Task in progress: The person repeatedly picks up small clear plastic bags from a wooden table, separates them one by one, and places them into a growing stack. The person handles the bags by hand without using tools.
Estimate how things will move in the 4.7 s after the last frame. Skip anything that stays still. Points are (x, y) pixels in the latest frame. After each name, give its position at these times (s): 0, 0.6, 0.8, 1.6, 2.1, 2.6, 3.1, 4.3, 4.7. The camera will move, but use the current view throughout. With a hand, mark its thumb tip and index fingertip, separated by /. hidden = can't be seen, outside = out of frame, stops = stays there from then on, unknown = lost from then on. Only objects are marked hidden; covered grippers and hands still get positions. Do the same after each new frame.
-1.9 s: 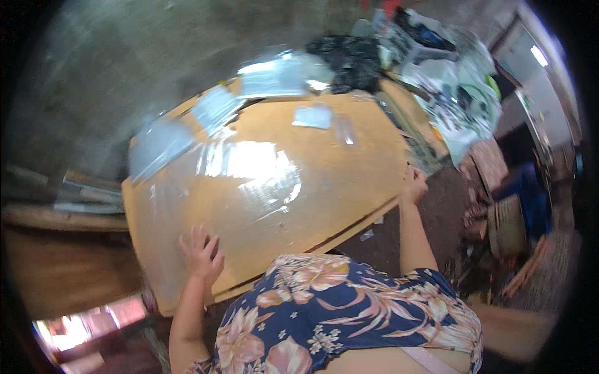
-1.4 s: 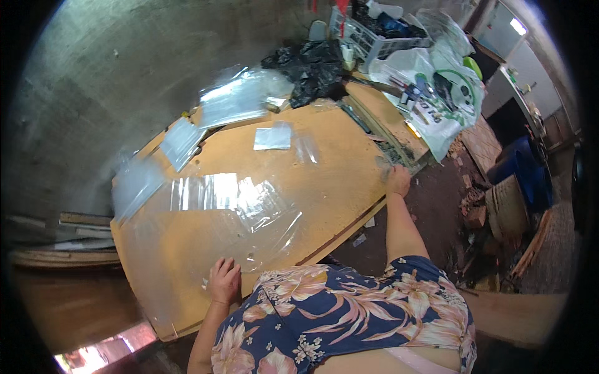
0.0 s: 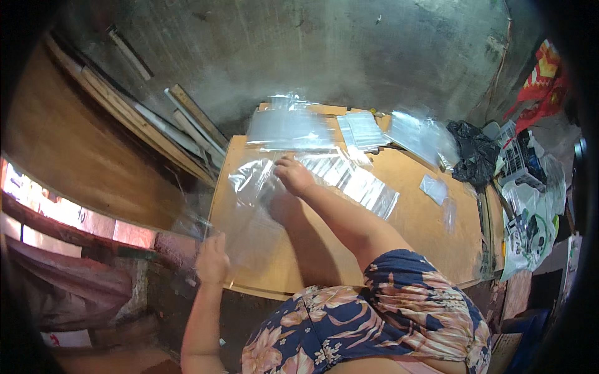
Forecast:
clear plastic bag: (239, 201) (255, 210) stops
clear plastic bag: hidden (339, 177) (316, 172) (371, 226) (369, 232) (411, 234) (370, 258) (361, 253) (357, 251)
left hand: (222, 251)/(221, 234) (271, 247)/(253, 226) (303, 236)/(283, 213) (363, 222)/(356, 221) (352, 218)/(352, 219) (375, 249)/(371, 241) (337, 229)/(329, 231) (325, 237)/(321, 230) (317, 261)/(311, 239)
right hand: (281, 174)/(276, 169) (337, 186)/(338, 183) (330, 178)/(329, 183) (390, 209)/(386, 219) (408, 219)/(397, 232) (432, 233)/(419, 239) (396, 289)/(396, 295) (392, 262)/(402, 245) (398, 238)/(408, 223)

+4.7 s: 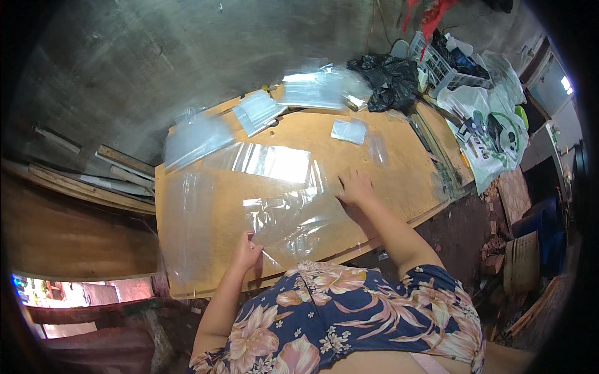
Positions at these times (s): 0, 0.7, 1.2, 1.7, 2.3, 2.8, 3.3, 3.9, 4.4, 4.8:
clear plastic bag: (298, 223) (294, 209) stops
small clear plastic strip: hidden hidden (345, 155) (338, 196) (354, 201) (346, 199) (347, 191) (345, 199) (343, 197) (344, 193)
left hand: (261, 246)/(249, 229) (296, 248)/(285, 225) (287, 245)/(273, 223) (320, 197)/(320, 190) (338, 202)/(335, 199) (330, 198)/(327, 199) (330, 207)/(330, 193) (334, 211)/(330, 189) stops
right hand: (333, 195)/(340, 175) (324, 173)/(332, 164) (333, 161)/(337, 147) (344, 212)/(332, 172) (362, 206)/(356, 177) (362, 198)/(360, 187) (360, 197)/(361, 188) (348, 216)/(347, 204) (344, 215)/(345, 200) (357, 207)/(358, 194)

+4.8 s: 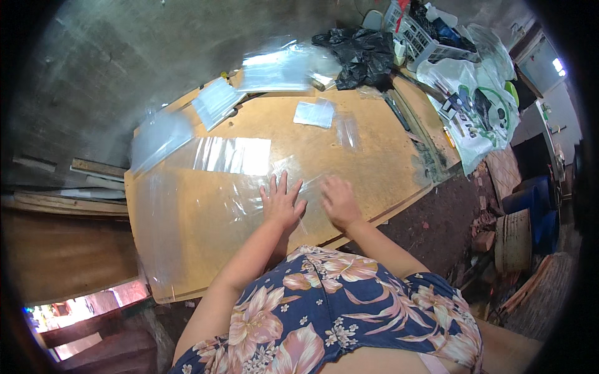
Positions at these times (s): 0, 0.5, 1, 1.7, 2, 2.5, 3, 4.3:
small dark blade: hidden (424, 175) (417, 159) (311, 190) (311, 190) (389, 164) (381, 167) (393, 154)
right hand: (328, 197)/(328, 183) (420, 176)/(431, 175) (417, 161)/(417, 163) (314, 191)/(315, 188) (315, 190)/(316, 189) (392, 166)/(392, 167) (387, 170)/(387, 171) (396, 156)/(393, 159)

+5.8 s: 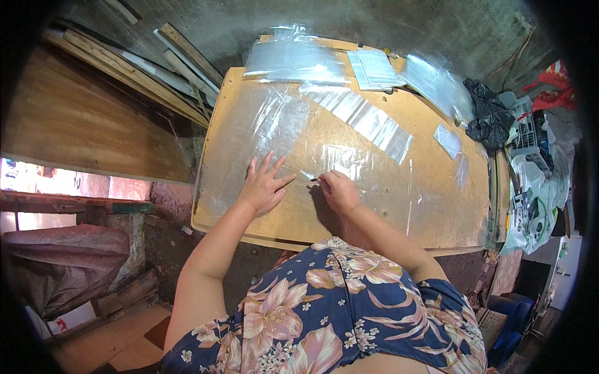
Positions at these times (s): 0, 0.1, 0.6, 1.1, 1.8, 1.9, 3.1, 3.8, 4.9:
small dark blade: (314, 180) (315, 180) (311, 182) (310, 183) (476, 239) (475, 240) hidden hidden hidden
clear plastic bag: (342, 182) (342, 182) (342, 182) (342, 182) (342, 182) (342, 182) (328, 190) (239, 142) (261, 147)
shiny bundle of long plastic bags: (363, 119) (363, 119) (363, 119) (363, 119) (363, 119) (363, 119) (363, 119) (363, 119) (348, 149)
left hand: (282, 190)/(293, 176) (282, 189)/(293, 175) (283, 190)/(293, 175) (283, 190)/(293, 176) (304, 213)/(309, 190) (310, 217)/(315, 194) (304, 205)/(309, 190) (234, 192)/(229, 170) (345, 155)/(356, 160)
right hand: (319, 182)/(322, 181) (320, 182)/(322, 181) (316, 183)/(319, 183) (317, 184)/(319, 182) (473, 237)/(472, 238) (475, 242)/(474, 243) (376, 173)/(364, 167) (278, 111)/(272, 99) (345, 163)/(343, 155)

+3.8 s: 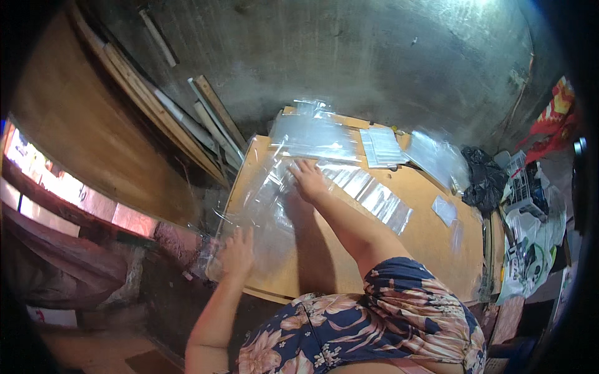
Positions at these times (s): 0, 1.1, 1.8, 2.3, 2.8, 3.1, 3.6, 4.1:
clear plastic bag: (257, 206) (271, 211) stops
clear plastic bag: hidden (365, 250) (471, 228) (439, 224) (412, 237) (421, 235) (384, 240) (383, 250)
shiny bundle of long plastic bags: (369, 194) (347, 220) (349, 175) (358, 176) stops
left hand: (249, 251)/(247, 230) (353, 228)/(361, 231) (411, 199)/(399, 181) (418, 236)/(410, 238) (390, 226)/(390, 229) (405, 243)/(399, 234) (375, 225)/(367, 222) (355, 229)/(349, 221)
right hand: (295, 182)/(291, 170) (352, 235)/(351, 227) (473, 246)/(471, 239) (447, 234)/(453, 232) (439, 233)/(439, 230) (430, 237)/(437, 233) (417, 249)/(413, 251) (417, 262)/(417, 262)

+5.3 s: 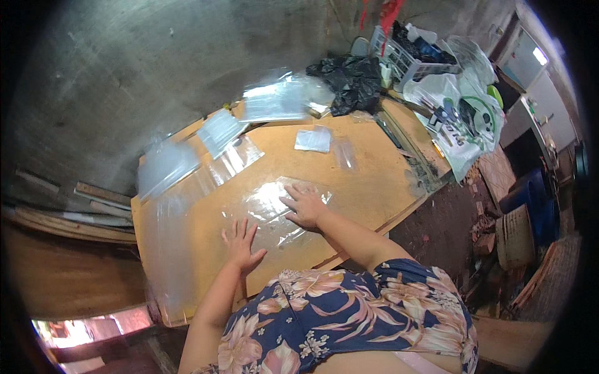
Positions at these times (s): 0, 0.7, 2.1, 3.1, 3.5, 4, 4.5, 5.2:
small dark blade: hidden hidden hidden hidden hidden hidden (419, 188) (326, 195)
small clear plastic strip: hidden (351, 154) (330, 186) (325, 191) stops
left hand: (265, 253)/(255, 226) (313, 235)/(306, 211) (310, 201)/(300, 201) (316, 208)/(315, 194) (320, 206)/(315, 193) stops
right hand: (288, 213)/(285, 196) (357, 175)/(360, 164) (332, 184)/(333, 187) (335, 210)/(333, 195) (340, 209)/(338, 194) (352, 198)/(352, 185) (416, 188)/(420, 188) (331, 196)/(333, 195)

